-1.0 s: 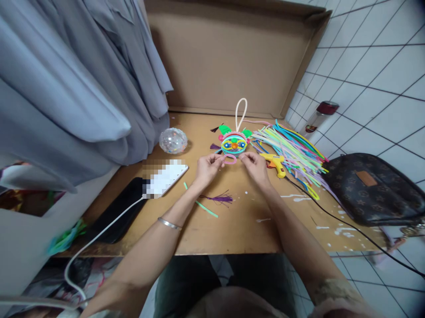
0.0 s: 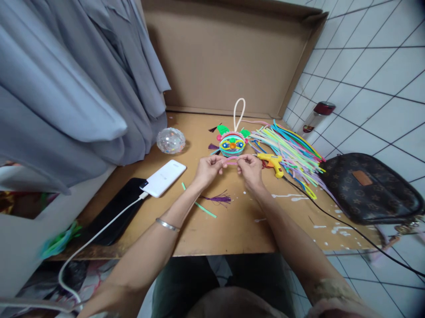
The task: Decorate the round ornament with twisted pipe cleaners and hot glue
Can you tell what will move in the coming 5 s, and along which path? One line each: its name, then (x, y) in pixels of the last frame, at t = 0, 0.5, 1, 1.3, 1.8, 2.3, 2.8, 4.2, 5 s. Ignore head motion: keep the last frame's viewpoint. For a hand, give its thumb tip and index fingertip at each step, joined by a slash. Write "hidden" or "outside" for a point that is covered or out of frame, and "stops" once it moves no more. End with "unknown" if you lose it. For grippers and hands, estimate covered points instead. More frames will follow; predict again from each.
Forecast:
pink pipe cleaner: (230, 162) (230, 161) (230, 159) (230, 157) (230, 157) (227, 158) (223, 145) stops
left hand: (231, 159)/(227, 163) (225, 160)/(222, 168) (226, 157)/(219, 165) (225, 155)/(219, 163) (222, 158)/(221, 162) (222, 155)/(219, 160) (218, 145)/(217, 149) (221, 145)/(219, 148) (219, 145)/(221, 144)
right hand: (237, 160)/(237, 160) (237, 159)/(237, 161) (239, 159)/(239, 160) (238, 159)/(238, 159) (236, 159)/(236, 160) (235, 158)/(234, 160) (230, 147)/(229, 139) (228, 146)/(226, 143) (229, 147)/(226, 144)

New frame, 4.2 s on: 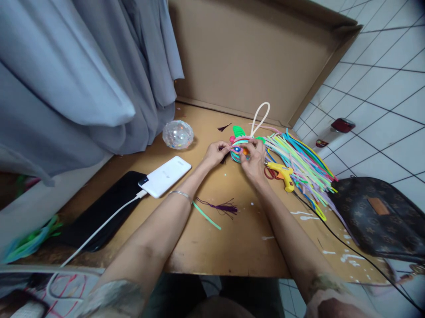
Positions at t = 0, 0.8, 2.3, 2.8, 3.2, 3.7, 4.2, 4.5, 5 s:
pink pipe cleaner: (234, 148) (235, 148) (235, 148) (235, 148) (235, 147) (235, 147) (237, 146) (239, 146) (243, 146)
left hand: (232, 148)/(229, 151) (230, 148)/(232, 147) (232, 149)/(229, 153) (232, 150)/(229, 153) (231, 147)/(227, 148) (232, 147)/(229, 148) (236, 147)/(233, 148) (238, 146)/(234, 149) (242, 147)/(239, 150)
right hand: (241, 150)/(238, 147) (241, 151)/(238, 148) (242, 151)/(239, 148) (241, 151)/(239, 146) (240, 151)/(239, 144) (240, 149)/(240, 143) (242, 145)/(240, 141) (241, 143)/(240, 141) (245, 141)/(245, 149)

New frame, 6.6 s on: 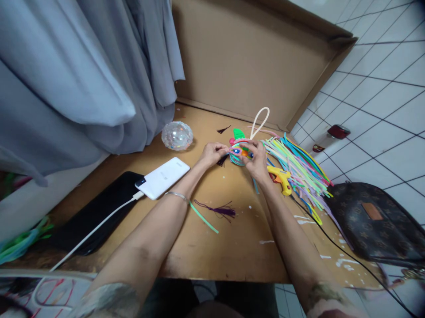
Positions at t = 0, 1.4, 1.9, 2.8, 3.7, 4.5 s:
pink pipe cleaner: (234, 151) (234, 150) (238, 160) (245, 167) (245, 169) (226, 163)
left hand: (230, 150)/(229, 153) (229, 150)/(230, 152) (235, 161)/(234, 164) (240, 171)/(240, 171) (238, 174)/(239, 175) (228, 164)/(226, 162)
right hand: (238, 154)/(238, 145) (238, 155)/(237, 147) (240, 163)/(238, 166) (244, 169)/(244, 174) (247, 165)/(245, 169) (244, 166)/(241, 172)

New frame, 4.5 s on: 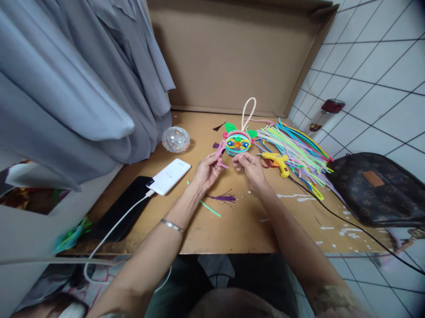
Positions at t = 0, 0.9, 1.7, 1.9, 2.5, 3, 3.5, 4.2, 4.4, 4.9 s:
pink pipe cleaner: (220, 155) (222, 161) (222, 160) (222, 160) (220, 159) (227, 153) (232, 172) (230, 159) stops
left hand: (221, 156)/(220, 154) (216, 152)/(215, 153) (214, 149)/(215, 152) (211, 150)/(210, 153) (209, 150)/(208, 151) (222, 152)/(218, 157) (233, 162)/(229, 166) (227, 157)/(225, 161) (232, 161)/(230, 164) (231, 161)/(229, 162)
right hand: (234, 154)/(234, 160) (225, 159)/(226, 163) (226, 167)/(228, 162) (227, 161)/(229, 163) (226, 167)/(226, 163) (237, 164)/(234, 160) (231, 163)/(231, 165) (230, 159)/(236, 161) (236, 156)/(240, 157) (236, 155)/(239, 157)

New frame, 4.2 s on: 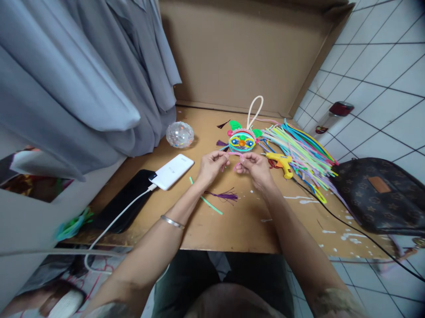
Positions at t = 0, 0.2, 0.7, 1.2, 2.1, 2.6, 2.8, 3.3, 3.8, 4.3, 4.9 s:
pink pipe cleaner: (234, 157) (237, 159) (237, 158) (236, 162) (237, 159) (236, 159) (237, 159) (237, 159) (234, 141) stops
left hand: (232, 155)/(229, 159) (237, 159)/(234, 162) (236, 160)/(233, 161) (235, 163)/(233, 167) (235, 158)/(230, 164) (232, 159)/(228, 165) (232, 159)/(229, 166) (234, 159)/(230, 165) (229, 141)/(227, 143) (231, 141)/(228, 144) (232, 142)/(231, 145)
right hand: (235, 157)/(240, 160) (241, 154)/(245, 156) (241, 154)/(243, 155) (237, 160)/(236, 162) (232, 162)/(232, 161) (239, 157)/(243, 161) (240, 155)/(243, 159) (241, 156)/(243, 160) (247, 139)/(245, 131) (242, 145)/(239, 138) (242, 146)/(239, 139)

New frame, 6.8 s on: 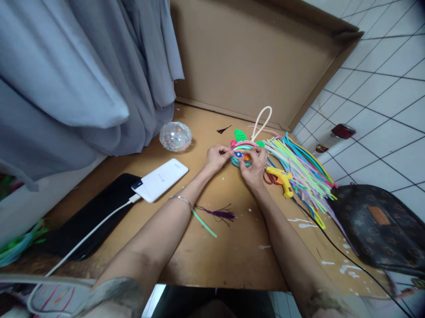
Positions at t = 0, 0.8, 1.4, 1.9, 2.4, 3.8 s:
pink pipe cleaner: (237, 154) (237, 152) (235, 153) (236, 158) (236, 164) (239, 168)
left hand: (233, 153)/(232, 154) (233, 151)/(230, 154) (233, 152)/(228, 156) (237, 158)/(231, 160) (240, 163)/(233, 169) (238, 166)/(233, 172)
right hand: (242, 158)/(242, 154) (241, 157)/(242, 150) (241, 157)/(243, 147) (237, 160)/(234, 154) (238, 166)/(235, 163) (243, 166)/(242, 168)

